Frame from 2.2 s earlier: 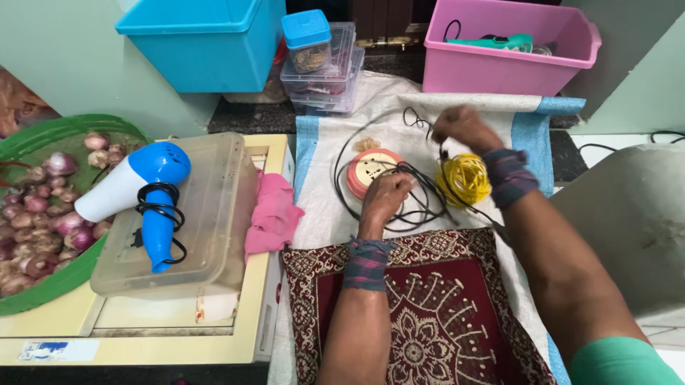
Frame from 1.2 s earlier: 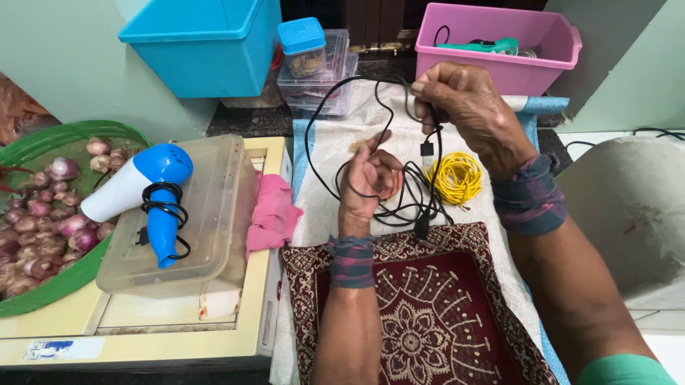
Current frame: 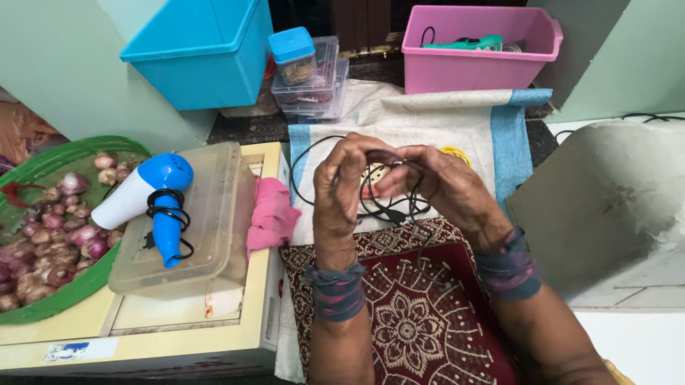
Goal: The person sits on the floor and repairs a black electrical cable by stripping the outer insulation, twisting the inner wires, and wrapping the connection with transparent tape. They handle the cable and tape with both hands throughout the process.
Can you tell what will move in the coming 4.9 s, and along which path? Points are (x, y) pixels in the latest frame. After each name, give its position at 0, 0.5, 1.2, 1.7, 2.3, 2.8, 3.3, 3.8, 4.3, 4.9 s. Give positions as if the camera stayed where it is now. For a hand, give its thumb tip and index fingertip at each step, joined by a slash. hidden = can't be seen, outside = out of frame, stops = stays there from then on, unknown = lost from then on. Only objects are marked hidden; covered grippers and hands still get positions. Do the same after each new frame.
black USB cable: (380, 157) (458, 150) (460, 109) (462, 155) (389, 150) (392, 141) (431, 129) (432, 157) (423, 162) (337, 159)
left hand: (357, 155)/(382, 154) (346, 153)/(369, 135) (337, 143)/(332, 120) (426, 169)/(427, 143) (305, 138)/(315, 140) (303, 142)/(309, 140) (404, 144)/(400, 128) (405, 148)/(417, 139) (420, 160)/(431, 175) (193, 192)/(205, 175)
right hand: (432, 156)/(395, 157) (546, 98)/(545, 103) (596, 85)/(591, 100) (490, 125)/(482, 126) (449, 163)/(439, 168) (456, 143)/(448, 154) (475, 120)/(466, 125) (439, 140)/(429, 120) (423, 150)/(425, 148) (448, 159)/(445, 163)

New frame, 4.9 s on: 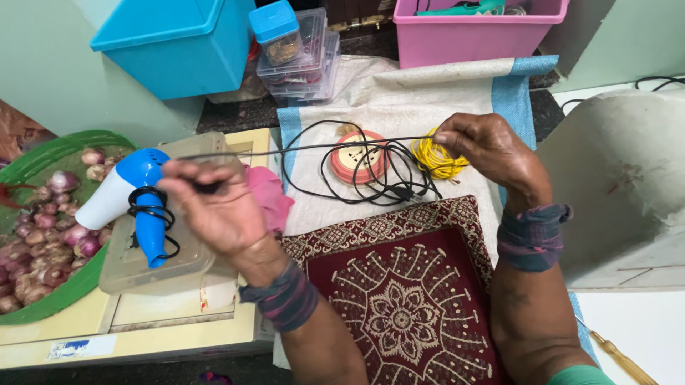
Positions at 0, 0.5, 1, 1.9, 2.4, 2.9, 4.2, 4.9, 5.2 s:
black USB cable: (316, 147) (329, 149) (415, 140) (394, 147) (403, 152) (357, 137) (383, 149) (354, 129) (417, 154)
left hand: (164, 191)/(175, 172) (129, 209)/(129, 188) (408, 147)/(435, 144) (394, 156)/(413, 134) (398, 161)/(426, 160) (352, 127)/(367, 106) (374, 148)/(402, 150) (353, 122)/(373, 113) (415, 153)/(439, 156)
right hand: (438, 139)/(435, 143) (487, 115)/(487, 124) (446, 133)/(431, 106) (411, 165)/(413, 154) (420, 141)/(413, 140) (388, 177)/(389, 166) (411, 152)/(399, 146) (404, 165)/(408, 158) (430, 145)/(441, 136)

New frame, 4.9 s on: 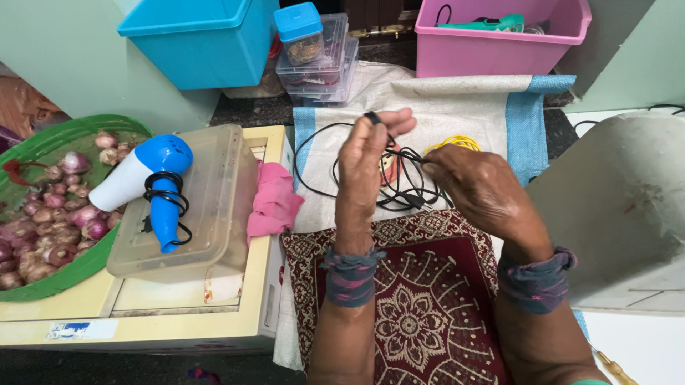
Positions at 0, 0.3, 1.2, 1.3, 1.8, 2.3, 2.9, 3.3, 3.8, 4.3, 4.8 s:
black USB cable: (379, 130) (439, 159) (416, 153) (412, 151) (398, 137) (421, 149) (434, 147) stops
left hand: (378, 124)/(397, 116) (437, 159)/(459, 163) (395, 141)/(411, 161) (387, 138)/(406, 156) (379, 130)/(402, 117) (400, 141)/(416, 162) (426, 151)/(432, 133) (424, 152)/(433, 142) stops
right hand: (427, 169)/(430, 163) (453, 151)/(464, 144) (440, 154)/(427, 155) (437, 155)/(425, 158) (433, 155)/(424, 152) (437, 150)/(423, 153) (445, 154)/(447, 159) (437, 160)/(435, 155) (432, 162)/(433, 160) (438, 159)/(437, 155) (438, 159)/(438, 156)

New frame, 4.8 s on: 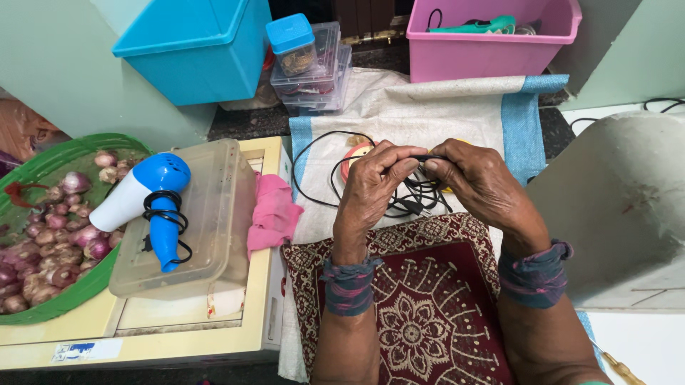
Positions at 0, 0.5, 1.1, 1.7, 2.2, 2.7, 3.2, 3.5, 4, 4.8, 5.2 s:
black USB cable: (422, 158) (419, 161) (401, 156) (412, 162) (403, 155) (404, 153) (404, 152) (408, 151) (425, 147) (393, 155) (386, 151)
left hand: (418, 164)/(425, 150) (417, 168)/(421, 152) (381, 142)/(389, 138) (395, 152)/(400, 147) (393, 142)/(396, 139) (393, 140)/(394, 134) (392, 139)/(386, 131) (400, 143)/(400, 134) (415, 150)/(410, 140) (385, 146)/(388, 141) (374, 138)/(372, 134)
right hand: (429, 166)/(430, 163) (428, 165)/(430, 164) (432, 162)/(422, 158) (438, 159)/(442, 156) (433, 152)/(417, 155) (430, 149)/(416, 156) (424, 159)/(408, 159) (423, 161)/(415, 152) (449, 136)/(446, 138) (425, 154)/(414, 150) (418, 174)/(408, 172)

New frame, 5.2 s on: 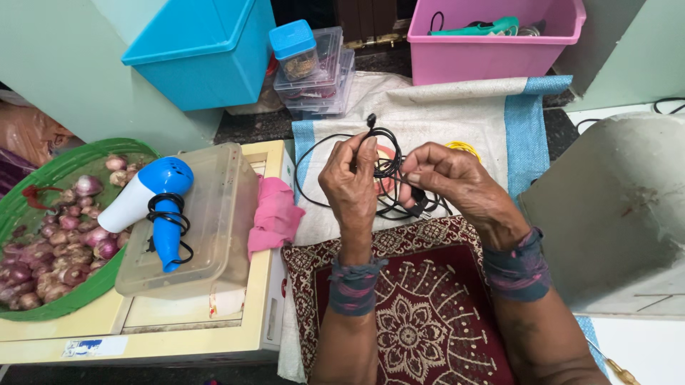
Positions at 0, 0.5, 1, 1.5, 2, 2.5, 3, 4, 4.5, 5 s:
black USB cable: (383, 153) (381, 154) (393, 151) (407, 149) (418, 164) (433, 155) (413, 149) (354, 140) (359, 138) (367, 141)
coil of yellow wire: (462, 151) (462, 151) (462, 151) (462, 151) (462, 151) (462, 151) (462, 151) (495, 141) (427, 170) (453, 104)
left hand: (371, 140)/(369, 136) (369, 141)/(367, 134) (383, 139)/(378, 128) (400, 148)/(401, 135) (407, 158)/(413, 146) (418, 160)/(422, 148) (403, 146)/(406, 143) (343, 138)/(348, 132) (346, 139)/(354, 133) (355, 138)/(363, 134)
right hand: (415, 175)/(405, 173) (406, 203)/(393, 188) (412, 167)/(413, 170) (420, 158)/(424, 156) (437, 149)/(423, 138) (473, 126)/(491, 118) (495, 117)/(489, 112) (523, 130)/(517, 130) (450, 146)/(444, 144) unknown

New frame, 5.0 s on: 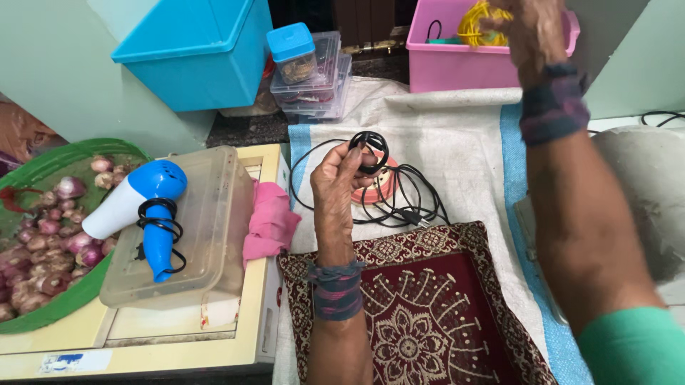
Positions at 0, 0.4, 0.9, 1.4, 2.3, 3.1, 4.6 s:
black USB cable: (368, 153) (375, 155) (387, 155) (385, 165) (398, 163) (405, 167) (404, 169)
coil of yellow wire: (459, 114) (493, 41) stops
left hand: (357, 149)/(364, 146) (365, 151)/(371, 145) (361, 148)/(369, 139) (374, 152)/(371, 150) (390, 157)/(387, 142) (400, 161)/(402, 147) (401, 163)/(406, 150)

